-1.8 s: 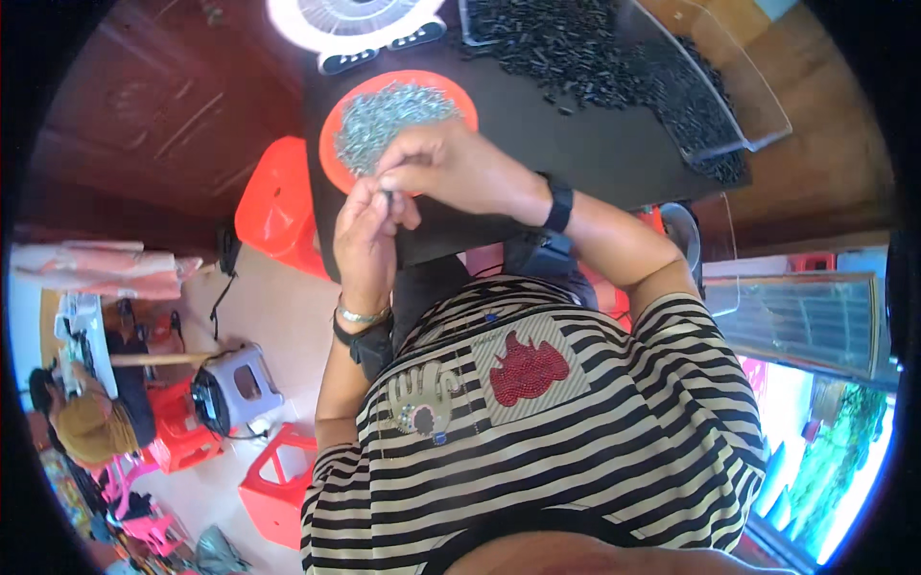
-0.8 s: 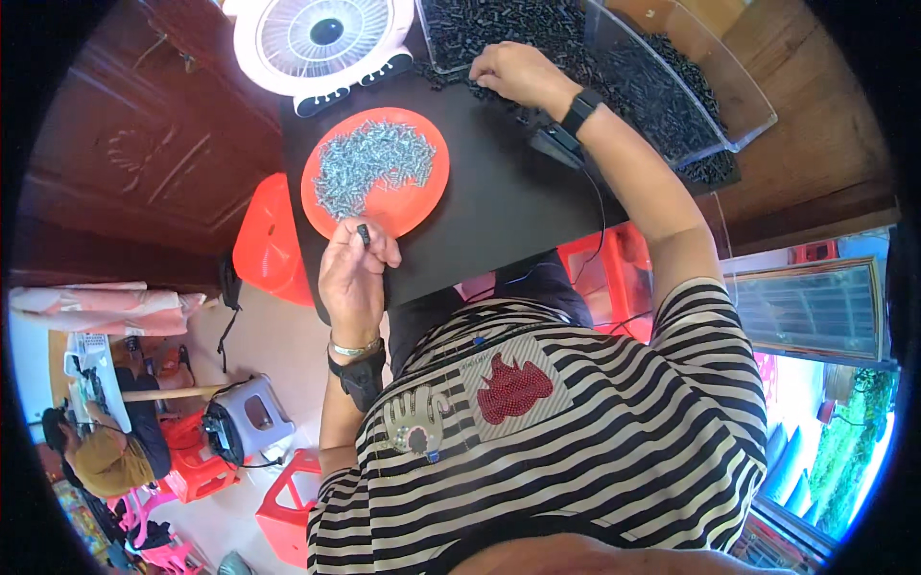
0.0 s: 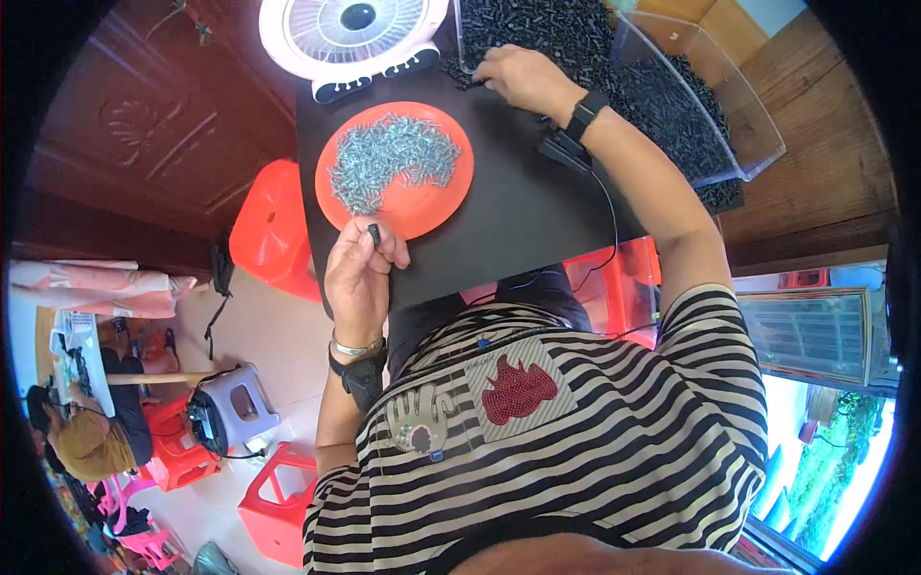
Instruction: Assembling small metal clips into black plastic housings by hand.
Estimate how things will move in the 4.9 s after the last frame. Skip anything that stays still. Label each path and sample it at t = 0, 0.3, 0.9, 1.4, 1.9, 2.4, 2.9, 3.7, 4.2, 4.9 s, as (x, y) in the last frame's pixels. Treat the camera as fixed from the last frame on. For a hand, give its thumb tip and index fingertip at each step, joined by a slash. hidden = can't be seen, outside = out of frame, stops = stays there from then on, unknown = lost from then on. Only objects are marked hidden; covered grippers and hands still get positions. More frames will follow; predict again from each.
small black plastic housing: (374, 234) (372, 239) (412, 213) (418, 214) (417, 221) (406, 204) (421, 209) hidden hidden hidden
small black plastic housing half: hidden (462, 87) (463, 132) (421, 200) (418, 215) (406, 201) (421, 207) hidden hidden hidden
small black plastic housing: hidden hidden hidden hidden hidden hidden hidden hidden (454, 98) (391, 218)
left hand: (362, 235)/(381, 238) (359, 239)/(378, 242) (400, 212)/(416, 221) (404, 212)/(424, 217) (396, 214)/(428, 207) (390, 201)/(416, 190) (406, 199)/(431, 179) (351, 214)/(374, 213) (355, 219)/(377, 217) (384, 223)/(403, 225)
right hand: (490, 84)/(484, 77) (473, 83)/(465, 81) (474, 130)/(462, 126) (431, 198)/(419, 197) (424, 211)/(418, 207) (416, 220)/(398, 187) (428, 220)/(414, 196) (505, 77)/(498, 67) (463, 103)/(451, 96) (408, 225)/(384, 212)

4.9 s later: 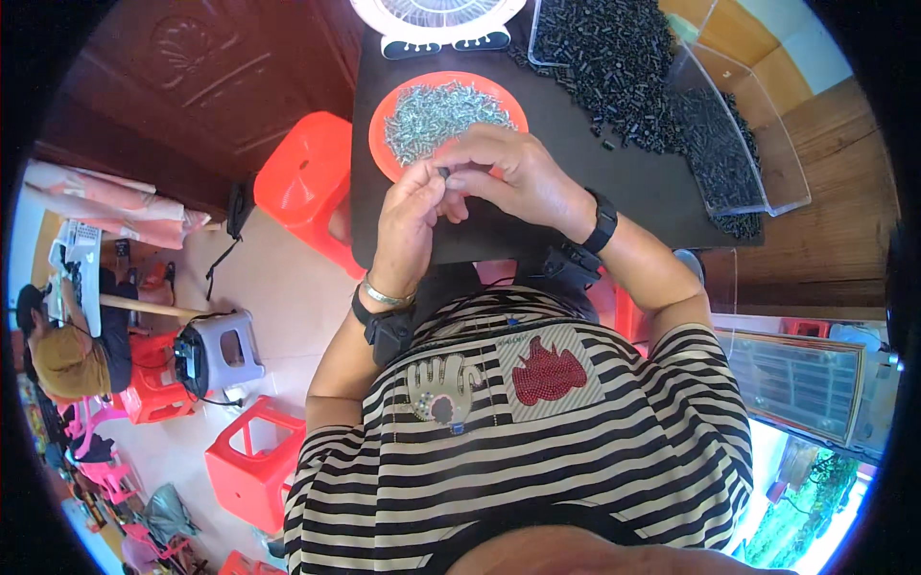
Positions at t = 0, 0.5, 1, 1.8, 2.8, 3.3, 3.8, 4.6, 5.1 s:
small black plastic housing: (443, 172) (383, 180) (415, 168) (435, 130) (438, 129) (450, 133) (446, 132) (420, 166) (375, 201)
small silver metal clip: hidden hidden (457, 115) (440, 126) (452, 112) (451, 123) (448, 123) hidden hidden
left hand: (436, 176)/(452, 183) (371, 183)/(390, 189) (404, 170)/(422, 182) (422, 133)/(438, 139) (432, 132)/(446, 137) (442, 135)/(456, 136) (438, 133)/(453, 140) (409, 164)/(436, 161) (364, 202)/(379, 211)
right hand: (458, 183)/(439, 164) (455, 136)/(450, 129) (463, 111)/(458, 116) (448, 127)/(438, 125) (458, 111)/(451, 118) (456, 120)/(449, 124) (459, 116)/(450, 115) (472, 144)/(462, 130) (644, 130)/(644, 124)

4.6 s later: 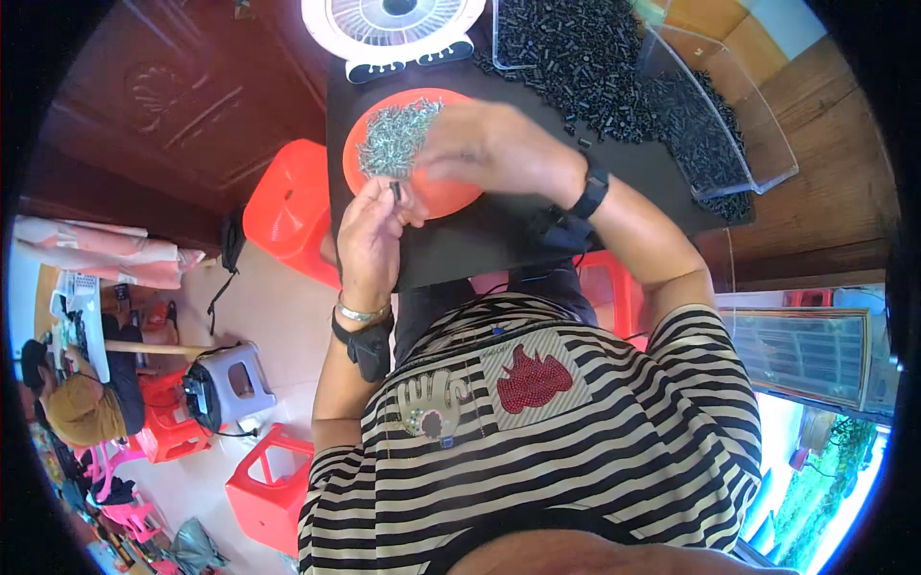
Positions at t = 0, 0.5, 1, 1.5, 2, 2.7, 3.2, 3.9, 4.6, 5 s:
small black plastic housing: (396, 190) (356, 230) (358, 240) (361, 240) (357, 244) (351, 248) (349, 246) (351, 245) (411, 235) (493, 202)
small black plastic housing half: hidden hidden hidden hidden hidden hidden hidden hidden (601, 140) (524, 158)
left hand: (384, 190)/(411, 182) (345, 232)/(362, 239) (349, 238)/(364, 249) (354, 238)/(364, 250) (350, 240)/(362, 254) (346, 243)/(356, 257) (345, 241)/(354, 257) (345, 241)/(355, 255) (404, 235)/(418, 244) (485, 195)/(496, 211)
right hand: (445, 161)/(434, 148) (621, 122)/(621, 115) (600, 117)/(597, 112) (612, 118)/(607, 112) (631, 138)/(628, 132) (641, 161)/(634, 147) (646, 168)/(646, 159) (623, 130)/(621, 121) (612, 142)/(600, 134) (537, 160)/(518, 151)

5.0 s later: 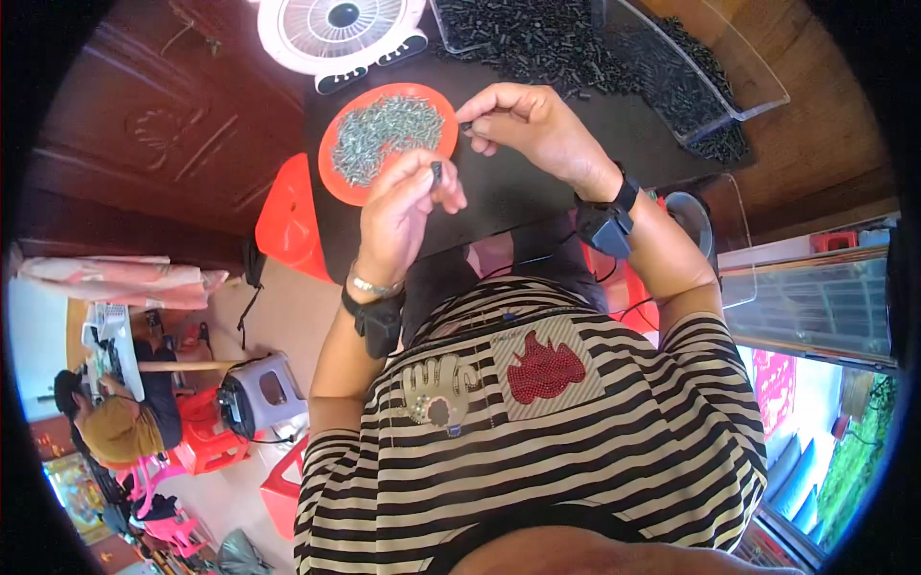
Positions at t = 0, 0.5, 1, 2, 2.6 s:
small black plastic housing half: (465, 126) (456, 139) (427, 174) (425, 181) (448, 162)
left hand: (424, 167)/(443, 181) (426, 175)/(445, 188) (417, 180)/(437, 192) (413, 183)/(433, 193) (429, 161)/(453, 151)
right hand: (477, 126)/(458, 122) (466, 145)/(453, 141) (432, 160)/(421, 164) (435, 166)/(438, 162) (453, 178)/(447, 148)

